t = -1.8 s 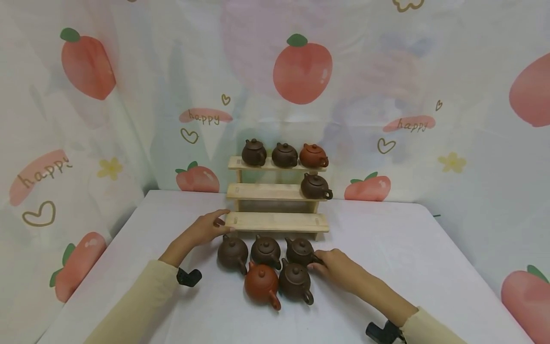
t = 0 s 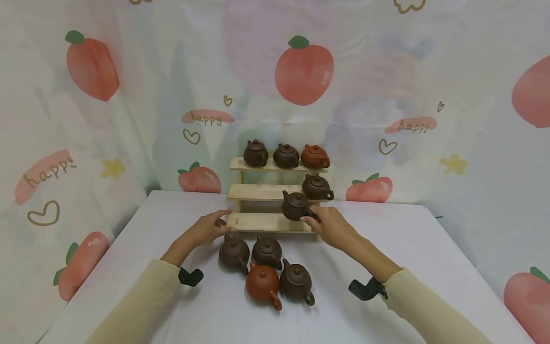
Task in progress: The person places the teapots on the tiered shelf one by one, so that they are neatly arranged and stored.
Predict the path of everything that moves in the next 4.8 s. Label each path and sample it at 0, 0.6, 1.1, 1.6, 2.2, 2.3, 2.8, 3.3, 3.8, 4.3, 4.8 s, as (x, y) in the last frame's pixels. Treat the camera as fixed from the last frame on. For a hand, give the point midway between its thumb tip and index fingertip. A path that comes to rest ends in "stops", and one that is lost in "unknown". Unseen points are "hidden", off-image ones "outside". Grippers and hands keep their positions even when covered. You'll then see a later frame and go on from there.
dark brown clay teapot: (296, 205) (287, 188) stops
dark brown clay teapot: (296, 281) (296, 281) (296, 281) (296, 281) (296, 281) (296, 281) (294, 295) (294, 295) (292, 295) (293, 295) (302, 287)
right hand: (317, 223) (305, 204) (304, 200) (304, 200) (313, 248) (313, 266) (307, 276) (301, 288) (287, 302) (294, 293) (309, 280)

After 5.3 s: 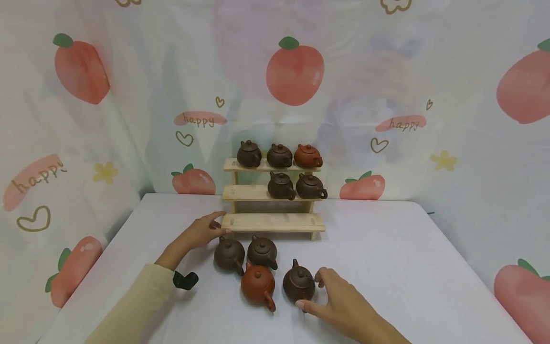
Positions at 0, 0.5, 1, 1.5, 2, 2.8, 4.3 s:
dark brown clay teapot: (299, 284) (300, 284) (299, 280) (299, 280) (298, 260) (260, 201) (248, 186)
right hand: (315, 293) (318, 306) (320, 298) (322, 295) (322, 277) (282, 218) (272, 227)

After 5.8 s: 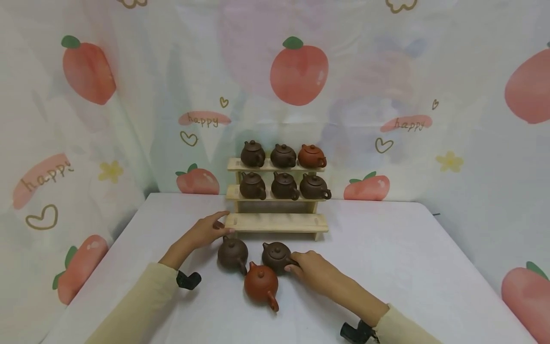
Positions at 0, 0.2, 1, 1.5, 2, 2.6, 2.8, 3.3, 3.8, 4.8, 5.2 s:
dark brown clay teapot: (277, 256) (282, 259) (312, 254) (316, 224) (315, 218) stops
red clay teapot: (261, 284) (261, 284) (261, 284) (261, 284) (261, 284) (261, 284) (261, 284) (261, 284) (263, 283) (284, 272) (285, 268)
right hand: (300, 269) (307, 272) (337, 269) (338, 241) (336, 232) (337, 234) (337, 249) (286, 302) (290, 299) (310, 287) (310, 281)

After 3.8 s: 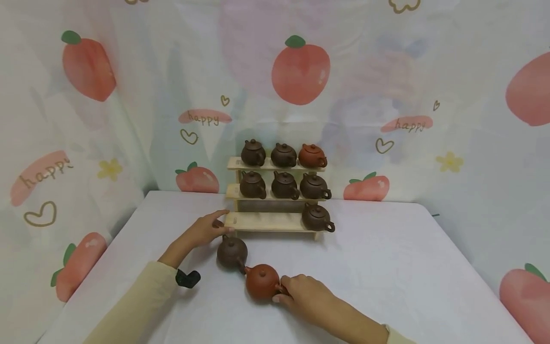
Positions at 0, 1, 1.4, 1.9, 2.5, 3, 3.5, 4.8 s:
red clay teapot: (262, 283) (284, 272) (284, 267) (284, 262) (286, 223) (283, 216) stops
right hand: (289, 299) (310, 287) (310, 281) (309, 274) (308, 241) (304, 232) (304, 231) (257, 270)

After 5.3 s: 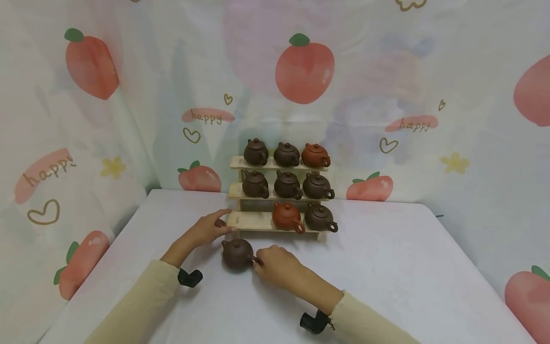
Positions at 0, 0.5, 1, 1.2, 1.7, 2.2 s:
brown round clay teapot: (237, 254) (238, 255) (247, 257) (250, 259) (254, 259) (257, 237)
right hand: (268, 266) (263, 267) (273, 268) (276, 271) (280, 271) (282, 252)

